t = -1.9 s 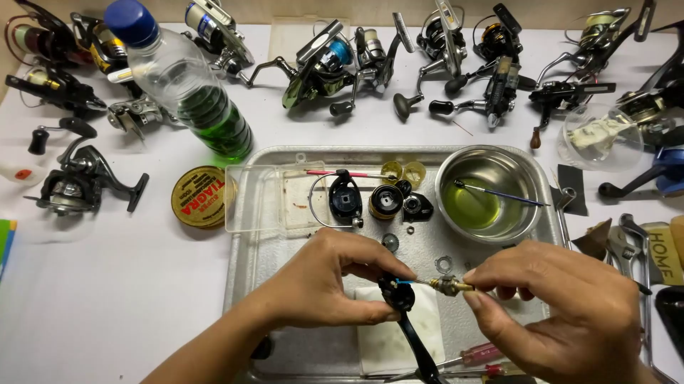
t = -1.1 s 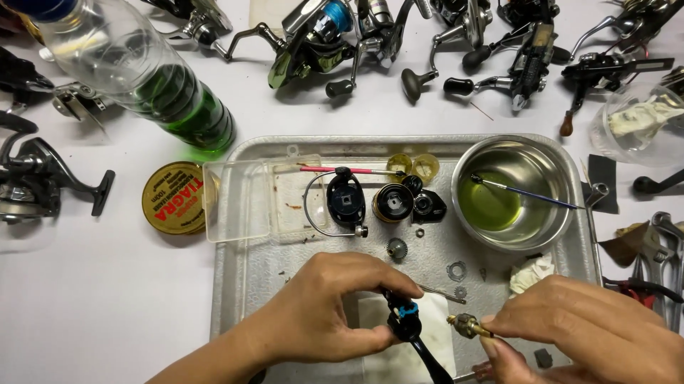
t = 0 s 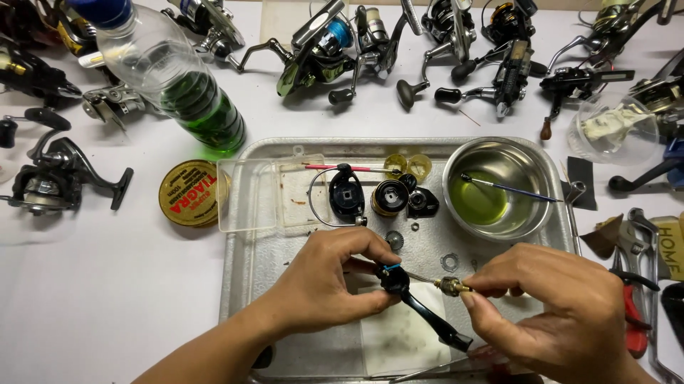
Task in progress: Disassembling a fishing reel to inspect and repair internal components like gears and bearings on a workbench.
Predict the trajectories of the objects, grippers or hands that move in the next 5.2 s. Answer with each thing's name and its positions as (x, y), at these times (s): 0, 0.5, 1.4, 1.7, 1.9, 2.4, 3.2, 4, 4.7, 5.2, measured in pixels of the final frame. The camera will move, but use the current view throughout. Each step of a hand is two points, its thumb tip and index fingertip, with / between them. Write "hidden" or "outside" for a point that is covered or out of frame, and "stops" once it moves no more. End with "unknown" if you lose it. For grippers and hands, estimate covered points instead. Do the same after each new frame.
black fishing reel body with stem: (397, 283) (396, 283) (399, 292) (400, 296) (399, 297) (398, 296) (396, 292) (393, 288) (397, 303) (397, 299)
brass pinion gear and bearing assembly: (452, 286) (443, 315) (446, 317) (450, 311) (450, 307) (450, 305) (453, 306) (462, 299) (462, 316) (417, 324)
small blue plastic clip: (391, 267) (392, 271) (393, 279) (394, 281) (394, 281) (393, 280) (389, 281) (382, 276) (386, 292) (393, 288)
left hand: (397, 297)/(399, 265) (394, 297)/(401, 266) (391, 300)/(401, 274) (397, 309)/(398, 280) (399, 313)/(397, 281) (398, 311)/(396, 281) (387, 296)/(396, 274) (397, 306)/(387, 275) (397, 322)/(391, 291) (390, 307)/(401, 287)
right hand: (463, 288)/(468, 282) (452, 321)/(463, 315) (457, 336)/(466, 318) (457, 322)/(473, 316) (454, 317)/(472, 314) (458, 315)/(472, 312) (460, 317)/(475, 313) (467, 306)/(488, 305) (462, 330)/(485, 322) (424, 339)/(438, 328)

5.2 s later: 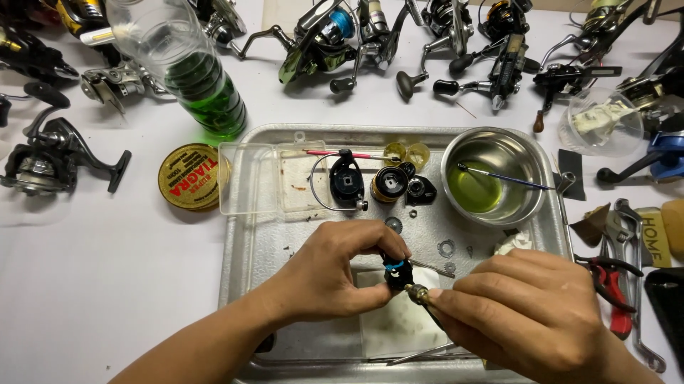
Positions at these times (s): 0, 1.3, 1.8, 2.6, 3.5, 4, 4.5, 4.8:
black fishing reel body with stem: (399, 276) (396, 274) (397, 274) (403, 287) (402, 289) (403, 289) (402, 285) (401, 284)
brass pinion gear and bearing assembly: (420, 294) (409, 280) (408, 278) (454, 278) (459, 274) (463, 274) (464, 264) (465, 259)
small blue plastic clip: (394, 266) (397, 264) (399, 268) (398, 273) (397, 275) (398, 283) (398, 277) (397, 277)
left hand: (391, 284)/(402, 264) (392, 283)/(398, 260) (395, 283)/(399, 264) (403, 304)/(408, 271) (402, 305)/(400, 277) (399, 291)/(404, 277) stops
right hand: (427, 307)/(440, 298) (415, 284)/(427, 282) (411, 286)/(425, 281) (461, 279)/(478, 277) (466, 271)/(478, 274) (469, 271)/(480, 271) (476, 263)/(483, 261) (478, 258)/(488, 258)

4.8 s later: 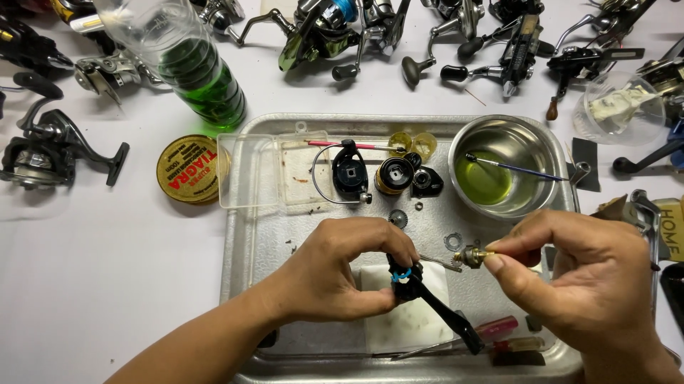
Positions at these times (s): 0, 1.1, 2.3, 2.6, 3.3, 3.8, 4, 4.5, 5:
brass pinion gear and bearing assembly: (473, 256) (472, 263) (415, 285) stops
right hand: (487, 255)/(497, 255) (486, 265)/(495, 260) (421, 289)/(434, 288) (417, 289)/(430, 283) (415, 289)/(431, 288) (413, 291)/(424, 284) (416, 291)/(426, 281) stops

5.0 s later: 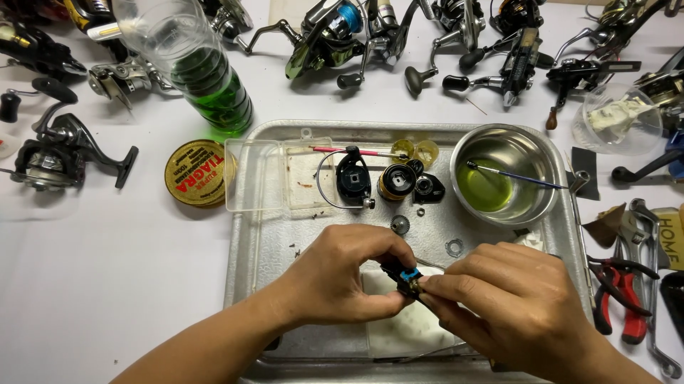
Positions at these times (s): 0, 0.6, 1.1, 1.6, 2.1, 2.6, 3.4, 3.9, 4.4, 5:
black fishing reel body with stem: (405, 281) (406, 282) (411, 288) (411, 289) (410, 290) (409, 291) (401, 275) (398, 269) stops
brass pinion gear and bearing assembly: (415, 286) (415, 287) (417, 292) (415, 290) (417, 291) (420, 297) (417, 279) (417, 272) hidden hidden
small blue plastic clip: (409, 275) (409, 275) (410, 280) (411, 276) (410, 277) (418, 282) (416, 266) (416, 261) (415, 261) (417, 269)
left hand: (406, 292)/(410, 269) (405, 291)/(410, 271) (409, 296)/(414, 276) (410, 307)/(415, 275) (408, 308)/(420, 274) (405, 307)/(415, 273) (407, 293)/(407, 262) (404, 284)/(405, 264) (403, 279)/(402, 264) (404, 278)/(404, 267)
right hand: (421, 293)/(428, 285) (421, 294)/(426, 282) (453, 267)/(450, 270) (430, 277)/(422, 265) (431, 277)/(421, 275) (426, 286)/(426, 283) (429, 272)/(428, 267) (429, 268)/(427, 261) (423, 271)/(428, 266) (416, 285)/(430, 274)

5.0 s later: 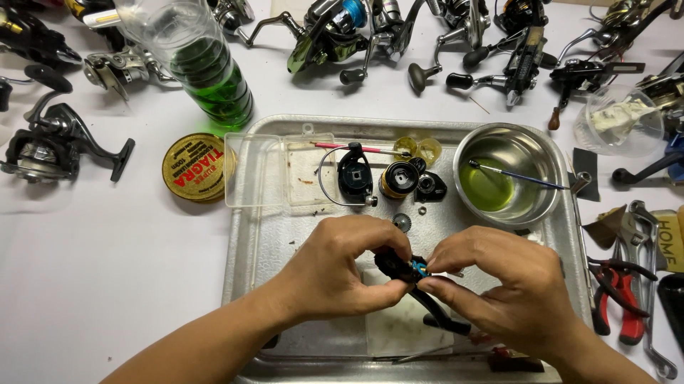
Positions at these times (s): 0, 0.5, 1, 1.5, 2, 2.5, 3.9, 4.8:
black fishing reel body with stem: (400, 267) (404, 275) (405, 281) (405, 283) (406, 283) (406, 286) (405, 280) (400, 271)
brass pinion gear and bearing assembly: hidden hidden hidden hidden hidden hidden (427, 286) (425, 266)
left hand: (406, 277)/(406, 266) (412, 284)/(412, 271) (413, 289)/(412, 276) (414, 291)/(415, 278) (413, 289)/(412, 278) (413, 291)/(415, 278) (415, 290)/(417, 276) (410, 281)/(409, 265)
right hand: (418, 284)/(433, 273) (433, 283)/(430, 270) (423, 294)/(425, 279) (424, 294)/(428, 283) (424, 295)/(429, 279) (429, 299)/(431, 281) (432, 291)/(433, 275) (432, 267)/(440, 270)

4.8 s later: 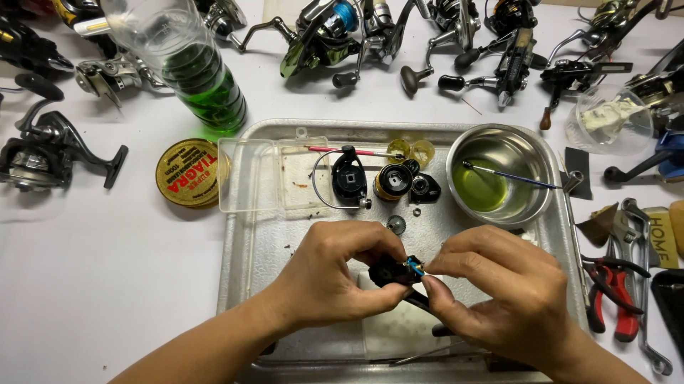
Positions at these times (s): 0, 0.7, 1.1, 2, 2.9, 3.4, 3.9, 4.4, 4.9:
black fishing reel body with stem: (394, 273) (396, 276) (397, 279) (400, 281) (400, 288) (400, 287) (409, 297) (399, 286) (398, 286)
brass pinion gear and bearing assembly: (419, 268) (422, 271) (421, 274) hidden (421, 290) (422, 290) (414, 302) (396, 292) (397, 290)
small blue plastic clip: (414, 268) (417, 270) (419, 273) (422, 276) (429, 284) (437, 278) (432, 267) (426, 265) (419, 265)
left hand: (404, 283)/(403, 267) (402, 286)/(404, 272) (407, 291)/(406, 273) (411, 294)/(408, 274) (413, 302)/(412, 286) (410, 302)/(411, 283) (392, 300)/(411, 290) (391, 302)/(407, 281) (397, 306)/(404, 277)
right hand: (425, 268)/(434, 271) (433, 265)/(440, 280) (434, 278)/(440, 278) (430, 278)/(433, 273) (438, 274)/(447, 277) (445, 269)/(456, 272) (443, 267)/(445, 269) (435, 263)/(439, 265) (428, 267)/(431, 269)

